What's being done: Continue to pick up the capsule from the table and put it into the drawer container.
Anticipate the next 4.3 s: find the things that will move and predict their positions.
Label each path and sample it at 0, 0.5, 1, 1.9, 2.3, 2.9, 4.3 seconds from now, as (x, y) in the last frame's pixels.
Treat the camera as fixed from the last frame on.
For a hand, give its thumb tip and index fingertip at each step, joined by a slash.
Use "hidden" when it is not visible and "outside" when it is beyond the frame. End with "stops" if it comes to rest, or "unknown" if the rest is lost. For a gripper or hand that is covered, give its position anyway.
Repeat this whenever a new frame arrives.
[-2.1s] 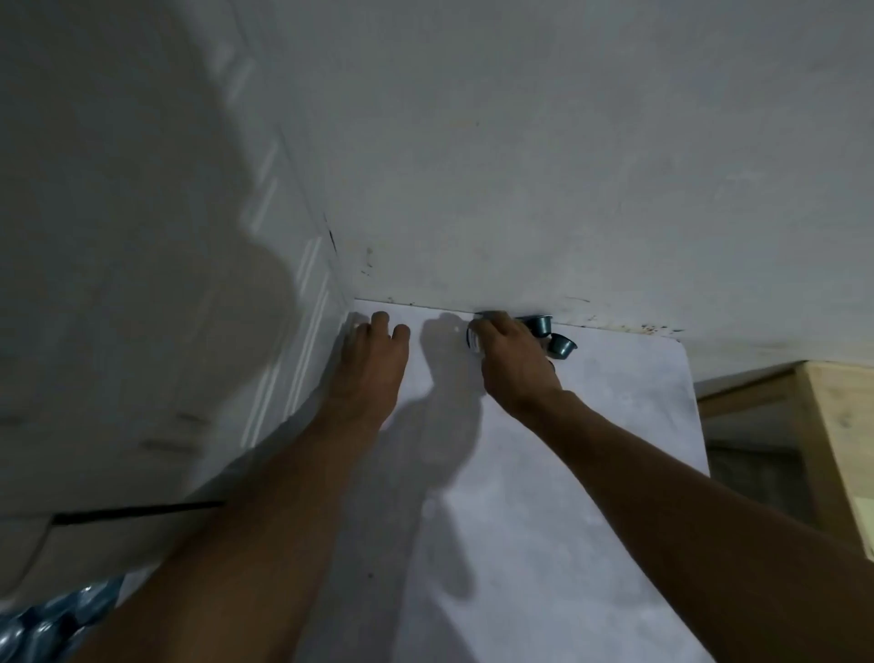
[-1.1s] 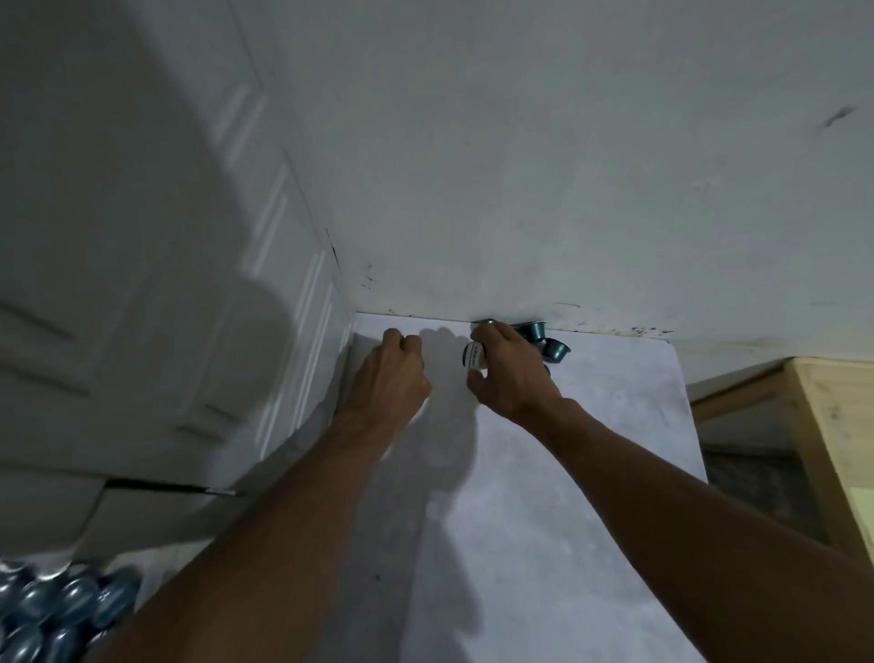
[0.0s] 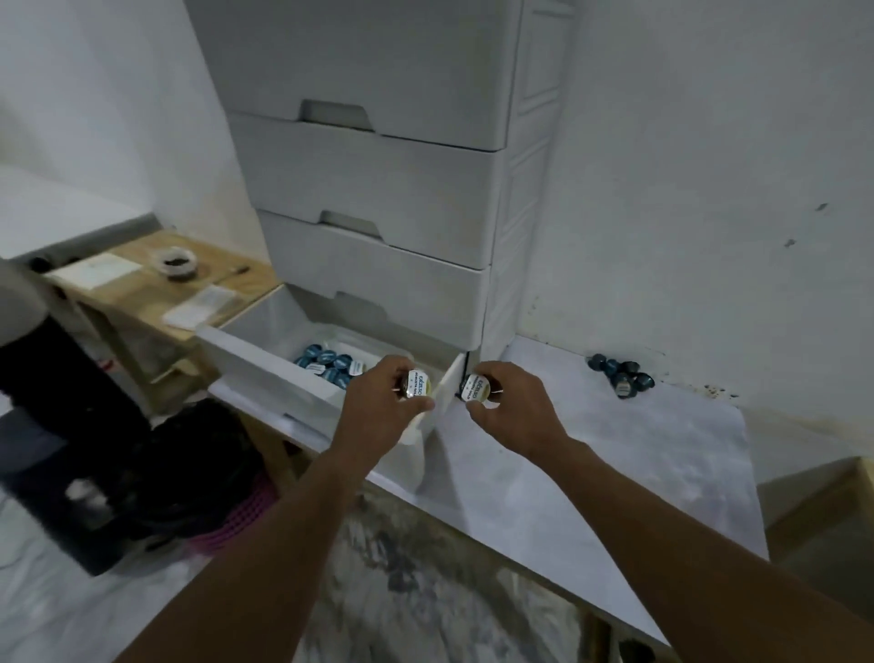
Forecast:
white-lidded coffee capsule: (417, 384) (267, 365) (306, 330) (368, 344) (375, 352) (379, 362) (371, 369)
white-lidded coffee capsule: (477, 388) (333, 370) (359, 345) (393, 364) (393, 364) (394, 370) (387, 376)
left hand: (435, 401)/(415, 368) (280, 375)/(273, 346) (310, 339)/(314, 318) (362, 352)/(378, 340) (369, 359)/(386, 345) (373, 368)/(389, 352) (373, 362)/(384, 356)
right hand: (469, 402)/(473, 373) (321, 383)/(330, 359) (344, 354)/(355, 331) (379, 366)/(392, 351) stops

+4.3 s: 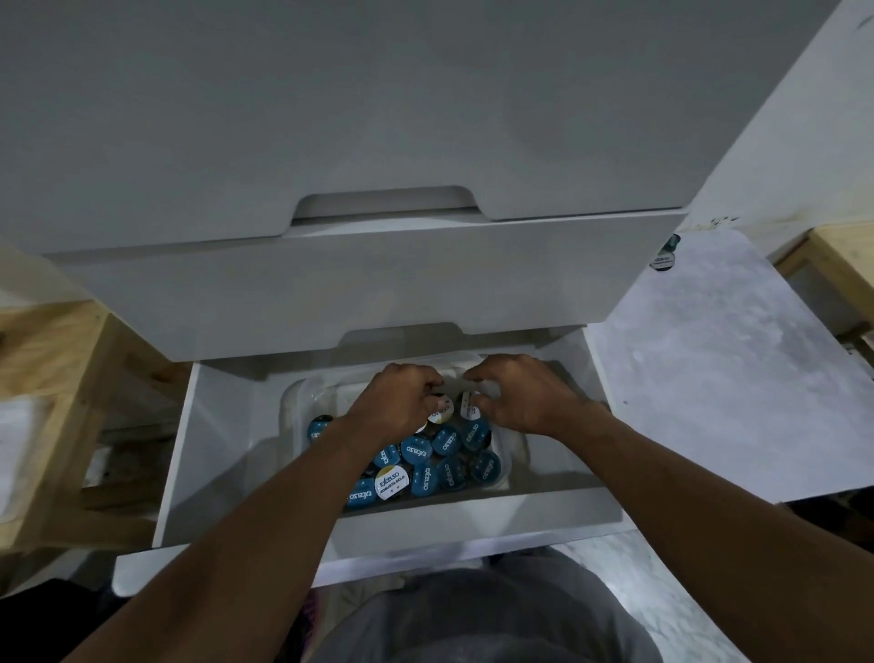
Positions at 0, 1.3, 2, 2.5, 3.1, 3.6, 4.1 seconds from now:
white-lidded coffee capsule: (662, 260) (662, 260) (662, 260) (662, 260) (664, 263) (674, 246) (727, 243)
teal coffee capsule: (673, 241) (673, 241) (673, 241) (673, 241) (675, 238) (711, 232) (787, 224)
left hand: (443, 399)/(440, 379) (861, 404)/(822, 365) (763, 233)/(745, 218) (695, 244)/(681, 240) (674, 261)/(657, 246) (687, 255)/(675, 234) (756, 252)/(725, 224)
right hand: (472, 398)/(464, 373) outside (824, 232)/(816, 221) (715, 218)/(706, 213) (668, 240)/(665, 242) (708, 244)/(698, 226) (775, 247)/(763, 211)

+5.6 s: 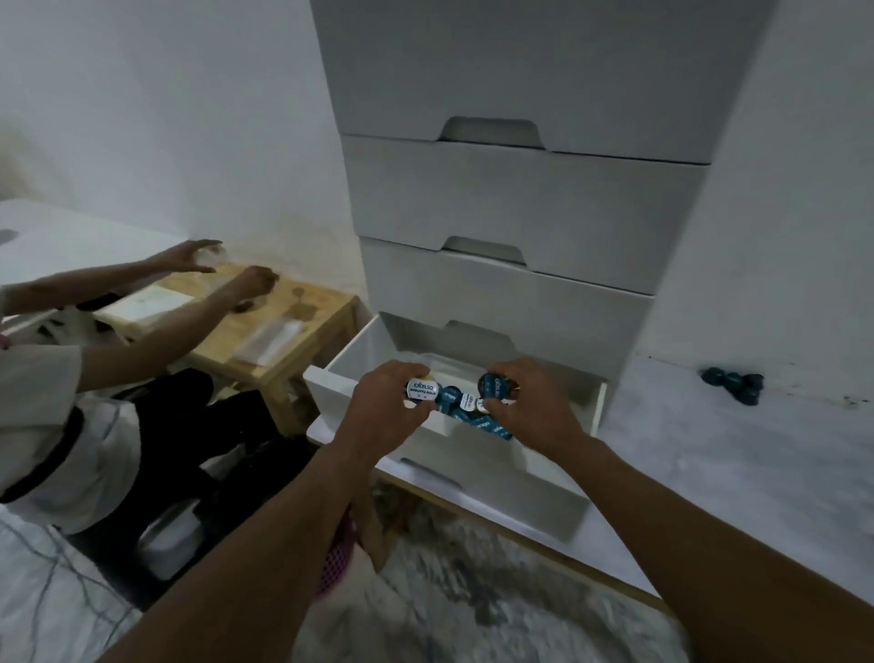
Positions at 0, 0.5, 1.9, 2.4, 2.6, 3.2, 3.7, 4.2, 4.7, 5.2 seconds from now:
white-lidded coffee capsule: (422, 390) (414, 364) (434, 369) (436, 372) (435, 373) hidden hidden (427, 370) stops
teal coffee capsule: (493, 387) (457, 369) (451, 374) (452, 374) (450, 376) stops
left hand: (432, 401)/(426, 368) (421, 370)/(419, 347) (429, 369)/(436, 356) (429, 368)/(435, 362) (423, 368)/(433, 365) (419, 361)/(428, 359) (429, 351)/(432, 341) (467, 356)/(479, 331) (636, 426)/(650, 388) (737, 449)/(728, 419)
right hand: (486, 401)/(486, 373) (451, 377)/(451, 352) (448, 380)/(450, 368) (453, 373)/(452, 368) (455, 375)/(452, 366) (449, 375)/(448, 369) (452, 364)/(470, 354) (497, 372)/(520, 366) (678, 448)/(714, 434) (833, 494)/(856, 481)

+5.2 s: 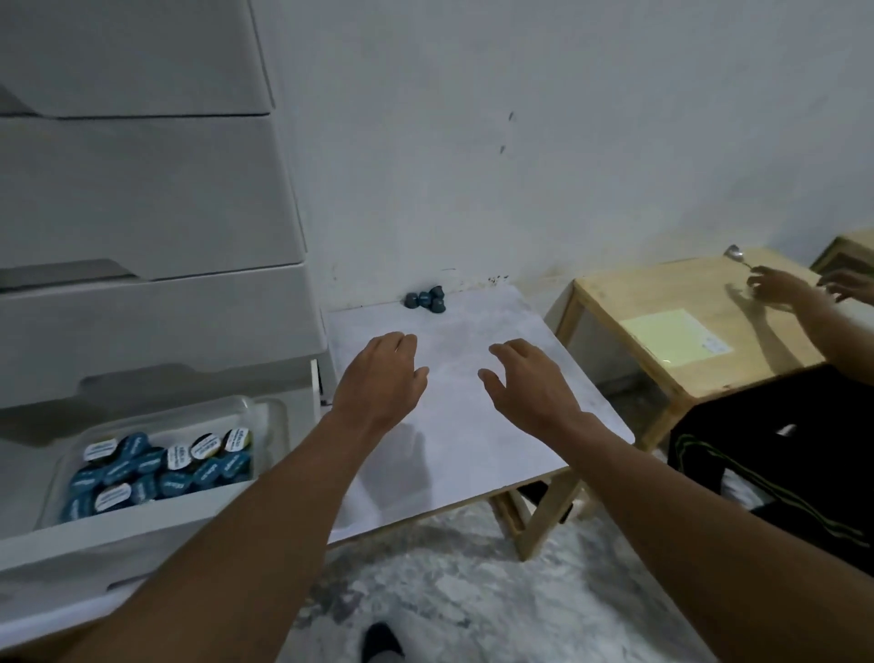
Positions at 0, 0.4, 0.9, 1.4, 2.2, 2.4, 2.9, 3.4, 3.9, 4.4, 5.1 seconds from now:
teal coffee capsule: (411, 301) (411, 301) (411, 301) (411, 306) (412, 316) (418, 299) (431, 292) (442, 296) (400, 358) (212, 420) (86, 442)
white-lidded coffee capsule: (437, 306) (437, 306) (437, 306) (437, 303) (442, 313) (448, 303) (472, 293) (483, 288) (439, 339) (272, 392) (166, 423)
left hand: (421, 370)/(407, 348) (436, 311)/(426, 296) (421, 291)/(413, 277) (414, 299)/(416, 290) (411, 311)/(407, 306) (419, 293)/(417, 288) (446, 289)/(433, 278) (456, 301)/(444, 281) (423, 366)/(404, 342) (229, 431)/(204, 403) (90, 451)/(79, 424)
right hand: (484, 369)/(494, 350) (468, 311)/(475, 296) (446, 287)/(448, 277) (439, 294)/(439, 290) (441, 303)/(440, 301) (448, 297)/(441, 285) (463, 291)/(470, 281) (484, 297)/(479, 277) (447, 354)/(438, 325) (276, 410)/(266, 380) (159, 442)/(158, 407)

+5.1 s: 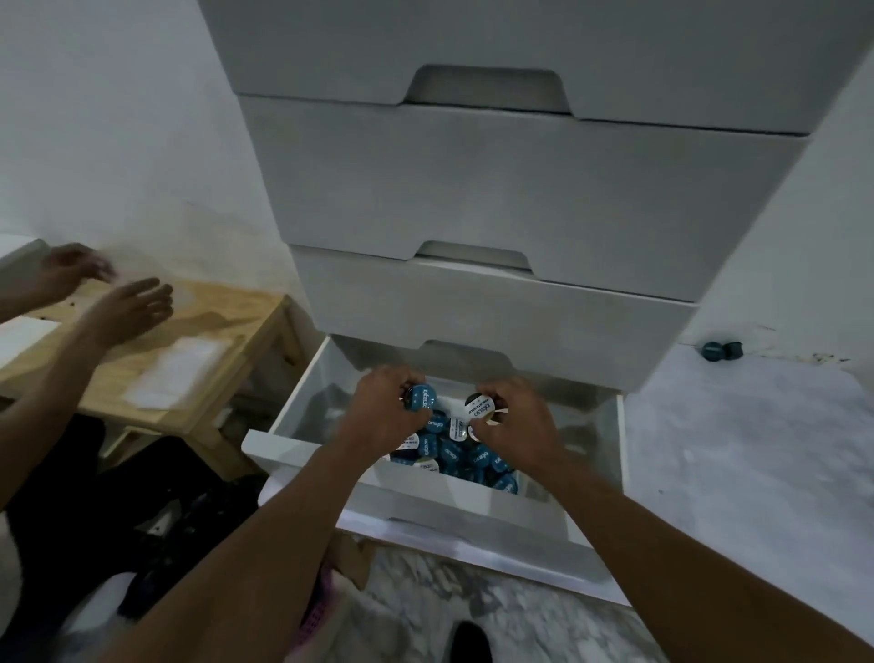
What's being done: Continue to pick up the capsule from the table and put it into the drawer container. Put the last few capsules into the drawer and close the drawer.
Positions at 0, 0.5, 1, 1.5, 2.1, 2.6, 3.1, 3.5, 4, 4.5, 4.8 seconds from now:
teal coffee capsule: (421, 398) (437, 393) (448, 397) stops
left hand: (430, 411)/(425, 382) (441, 399)/(441, 370) (445, 402)/(453, 377) (447, 405)/(452, 388) (450, 410)/(452, 389) (452, 408)/(452, 387) (465, 397)/(458, 376) (545, 451)/(547, 418) (774, 489)/(774, 459) outside (855, 381)/(833, 351)
right hand: (473, 423)/(477, 389) (465, 409)/(475, 384) (474, 416)/(470, 390) (475, 411)/(477, 397) (476, 405)/(474, 395) (482, 403)/(480, 394) (517, 412)/(527, 392) (651, 469)/(672, 429) outside outside outside

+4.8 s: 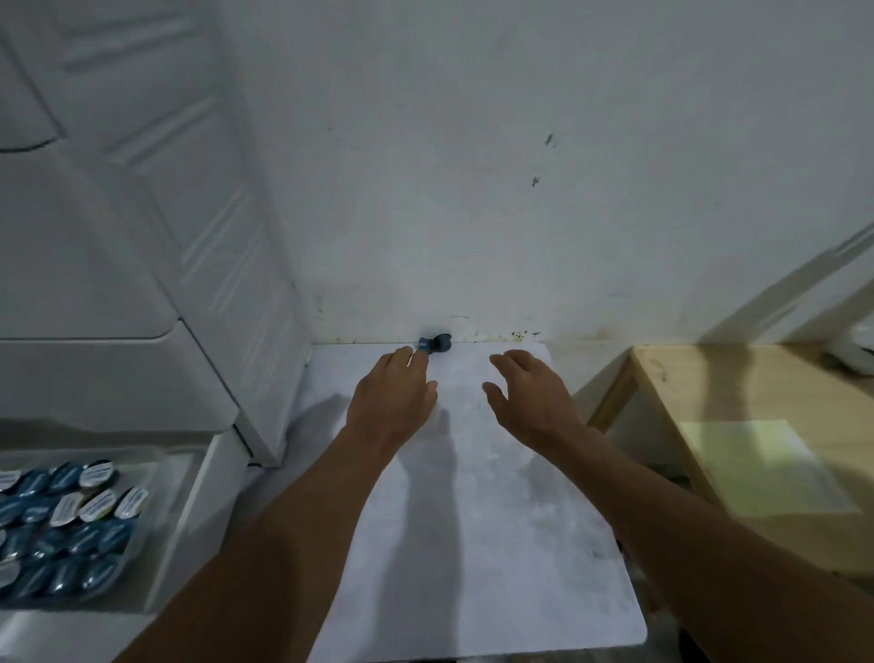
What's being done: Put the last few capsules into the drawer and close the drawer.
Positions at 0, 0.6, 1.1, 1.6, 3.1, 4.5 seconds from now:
teal coffee capsule: (426, 344) (426, 344) (429, 347) (425, 353) (152, 548) (92, 470)
teal coffee capsule: (441, 342) (441, 342) (441, 340) (446, 346) (268, 503) (141, 468)
left hand: (431, 373)/(422, 345) (420, 344)/(415, 332) (427, 348)/(423, 333) (431, 351)/(419, 340) (173, 575)/(144, 525) (74, 489)/(90, 447)
right hand: (488, 381)/(495, 356) (453, 331)/(452, 319) (444, 336)/(435, 328) (444, 347)/(447, 343) (245, 548)/(247, 477) (117, 491)/(124, 460)

